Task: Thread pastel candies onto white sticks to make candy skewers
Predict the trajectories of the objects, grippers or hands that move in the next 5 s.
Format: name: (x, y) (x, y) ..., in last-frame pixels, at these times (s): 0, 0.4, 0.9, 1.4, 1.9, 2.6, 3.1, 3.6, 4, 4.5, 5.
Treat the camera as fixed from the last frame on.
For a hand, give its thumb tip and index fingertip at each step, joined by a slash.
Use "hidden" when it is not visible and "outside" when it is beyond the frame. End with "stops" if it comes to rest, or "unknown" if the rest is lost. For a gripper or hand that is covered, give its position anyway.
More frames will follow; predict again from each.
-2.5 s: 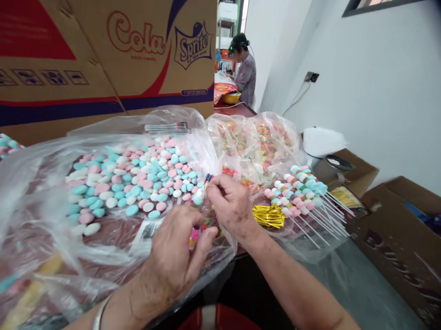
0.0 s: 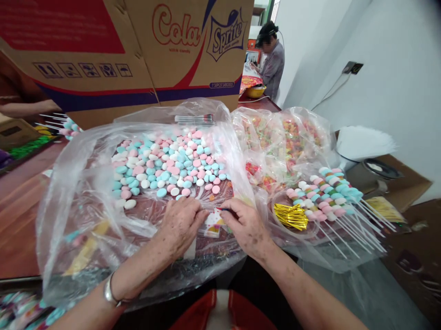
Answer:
clear printed candy wrapper: (209, 219) (222, 216) (249, 211) (229, 207) (218, 210) (210, 213) (215, 220) (220, 226) (214, 230) (199, 265) (197, 266)
pastel candy skewer with pink base: hidden hidden hidden (315, 196) (268, 203) (260, 204) (248, 216) (233, 219) (224, 224) (209, 254) (200, 260)
left hand: (205, 210)/(200, 218) (218, 216)/(209, 228) (226, 212)/(224, 214) (218, 207)/(219, 213) (213, 209)/(211, 223) (208, 207)/(199, 228) (216, 212)/(204, 232) (221, 232)/(215, 241) (225, 245)/(224, 244) (233, 249)/(231, 248) (233, 244)/(226, 250)
right hand: (223, 213)/(217, 209) (230, 209)/(230, 219) (263, 202)/(260, 213) (343, 213)/(337, 216) (313, 217)/(304, 211) (304, 212)/(293, 208) (297, 221)/(286, 219) (277, 215)/(268, 216) (257, 211)/(255, 216) (239, 229)/(243, 234) (226, 230)/(230, 233)

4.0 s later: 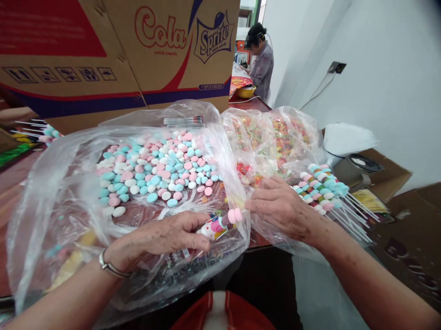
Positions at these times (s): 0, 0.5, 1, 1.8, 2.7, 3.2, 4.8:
clear printed candy wrapper: (202, 234) (188, 270) (186, 271) (189, 247) (187, 249) (222, 245) (210, 240)
pastel candy skewer with pink base: (215, 226) (200, 259) (191, 266) (190, 244) (189, 248) (223, 244) (211, 239)
left hand: (216, 248)/(216, 247) (225, 251)/(223, 251) (224, 247)/(218, 253) (208, 207)/(203, 223) (217, 221)/(209, 241) (227, 242)/(226, 245) (227, 212)/(223, 217)
right hand: (247, 212)/(246, 217) (230, 231)/(235, 236) (217, 232)/(221, 235) (204, 219)/(205, 222) (226, 214)/(219, 211) (224, 236)/(232, 245) (229, 214)/(229, 230)

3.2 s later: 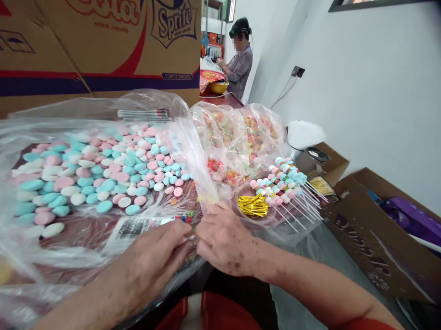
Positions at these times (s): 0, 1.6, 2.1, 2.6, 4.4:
clear printed candy wrapper: (189, 251) (175, 248) (156, 265) hidden hidden
pastel candy skewer with pink base: (191, 249) (176, 247) (163, 262) hidden hidden
clear printed candy wrapper: (143, 227) (143, 227) (143, 227) (143, 227) (142, 239)
left hand: (194, 247)/(193, 251) (193, 215)/(190, 221) unknown
right hand: (192, 241)/(202, 248) (198, 216)/(198, 233) (187, 246)/(189, 244) (193, 210)/(189, 209) (182, 225)/(182, 238)

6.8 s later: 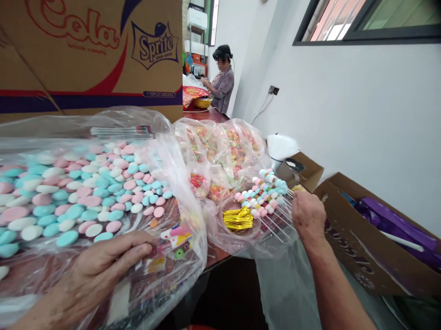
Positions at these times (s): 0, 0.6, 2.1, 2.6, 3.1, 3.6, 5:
clear printed candy wrapper: (158, 242) (139, 248) (135, 286) (136, 286) (130, 298) (123, 312) (129, 289)
pastel candy skewer with blue base: (274, 182) (200, 223) (158, 272) (150, 278) (140, 283) (135, 300) (138, 282)
left hand: (150, 244)/(153, 248) (132, 249)/(134, 264) (158, 296)/(171, 281) (165, 298)/(174, 265) unknown
right hand: (297, 197)/(294, 201) (248, 223)/(238, 219) (214, 233)/(217, 245) (203, 244)/(207, 258) (198, 237)/(202, 251) (186, 253)/(192, 257) (182, 249)/(192, 261)

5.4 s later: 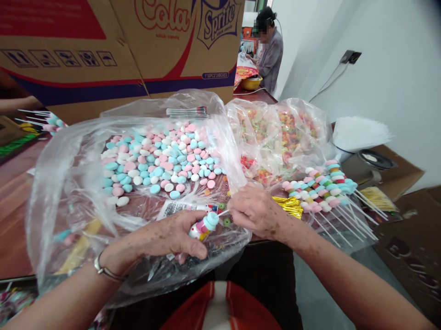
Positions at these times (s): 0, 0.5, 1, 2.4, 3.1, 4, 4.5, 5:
clear printed candy wrapper: (187, 237) (185, 249) (189, 249) (190, 265) (201, 239) (163, 251) (186, 243) hidden
pastel candy skewer with blue base: (196, 233) (189, 246) (190, 247) (191, 263) (202, 238) (164, 250) (186, 241) hidden
green candy ring: hidden hidden hidden hidden (235, 217) (234, 245) hidden hidden
left hand: (211, 259)/(213, 236) (212, 262)/(220, 239) (216, 204)/(216, 230) (223, 235)/(215, 257) (198, 243)/(201, 250) (176, 230)/(170, 244) (198, 221)/(192, 235) unknown
right hand: (228, 210)/(234, 220) (225, 223)/(230, 233) (219, 203)/(211, 185) (237, 229)/(228, 220) (239, 215)/(231, 220) (236, 262)/(232, 263) unknown

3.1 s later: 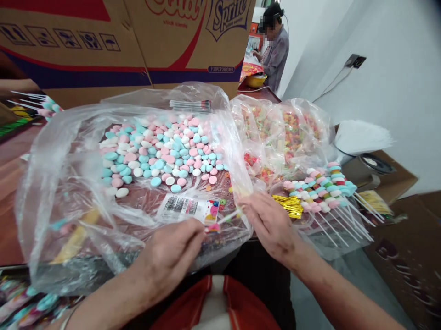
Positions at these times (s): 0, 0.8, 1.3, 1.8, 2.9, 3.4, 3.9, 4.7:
clear printed candy wrapper: (204, 233) (166, 243) (189, 236) hidden (179, 228) (181, 228) (200, 234) (216, 232)
pastel candy skewer with blue base: (205, 232) (167, 242) (190, 234) hidden (179, 225) (182, 226) (201, 231) (216, 229)
green candy ring: (239, 213) (238, 240) hidden hidden hidden hidden hidden hidden
gold twist tie: hidden hidden hidden hidden hidden hidden (281, 185) (224, 202)
left hand: (201, 237)/(204, 244) (179, 223)/(173, 236) (202, 215)/(195, 229) unknown
right hand: (243, 211)/(234, 216) (240, 257)/(236, 258) unknown

